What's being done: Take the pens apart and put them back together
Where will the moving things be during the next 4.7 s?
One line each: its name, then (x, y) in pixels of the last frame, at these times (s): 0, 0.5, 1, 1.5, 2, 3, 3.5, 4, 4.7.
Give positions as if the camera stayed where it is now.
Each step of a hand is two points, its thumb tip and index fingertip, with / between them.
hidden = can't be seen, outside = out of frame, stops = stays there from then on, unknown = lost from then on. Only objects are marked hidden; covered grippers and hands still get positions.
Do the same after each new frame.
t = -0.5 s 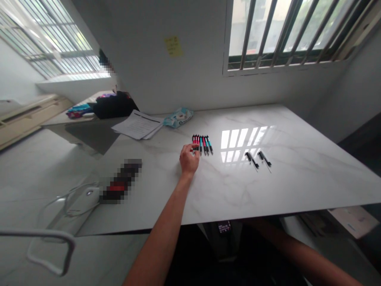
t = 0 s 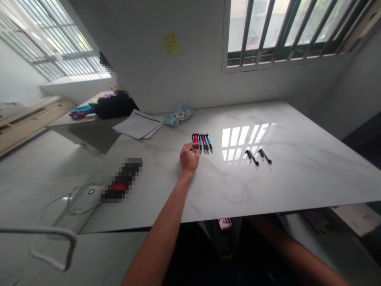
short black pen grip section: (246, 153) (246, 153) (246, 153) (246, 153) (249, 150) (230, 157) (226, 158) (221, 153) (221, 157)
left hand: (195, 151)/(199, 145) (196, 150)/(200, 145) (202, 151)/(207, 148) (203, 151)/(208, 149) (203, 151)/(207, 148) (230, 164)/(229, 156) (226, 162)/(227, 159) (222, 157)/(224, 153) (228, 159)/(227, 156)

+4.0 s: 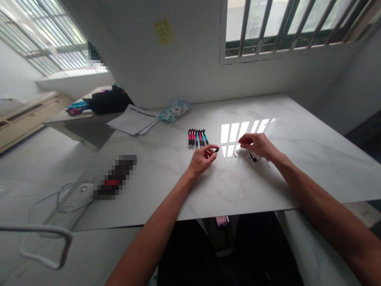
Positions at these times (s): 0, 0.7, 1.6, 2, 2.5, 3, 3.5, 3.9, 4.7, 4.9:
right hand: (238, 146)/(239, 144) (225, 155)/(224, 152) stops

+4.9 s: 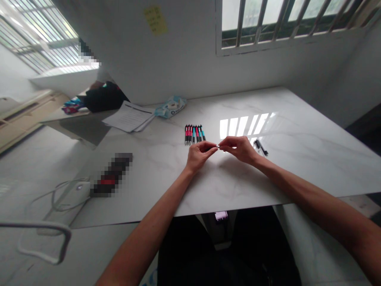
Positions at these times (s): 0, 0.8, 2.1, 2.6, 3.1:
right hand: (219, 148)/(219, 148) (219, 148)/(221, 152) (219, 149)/(219, 150) (220, 148)/(223, 155) (221, 145)/(221, 148)

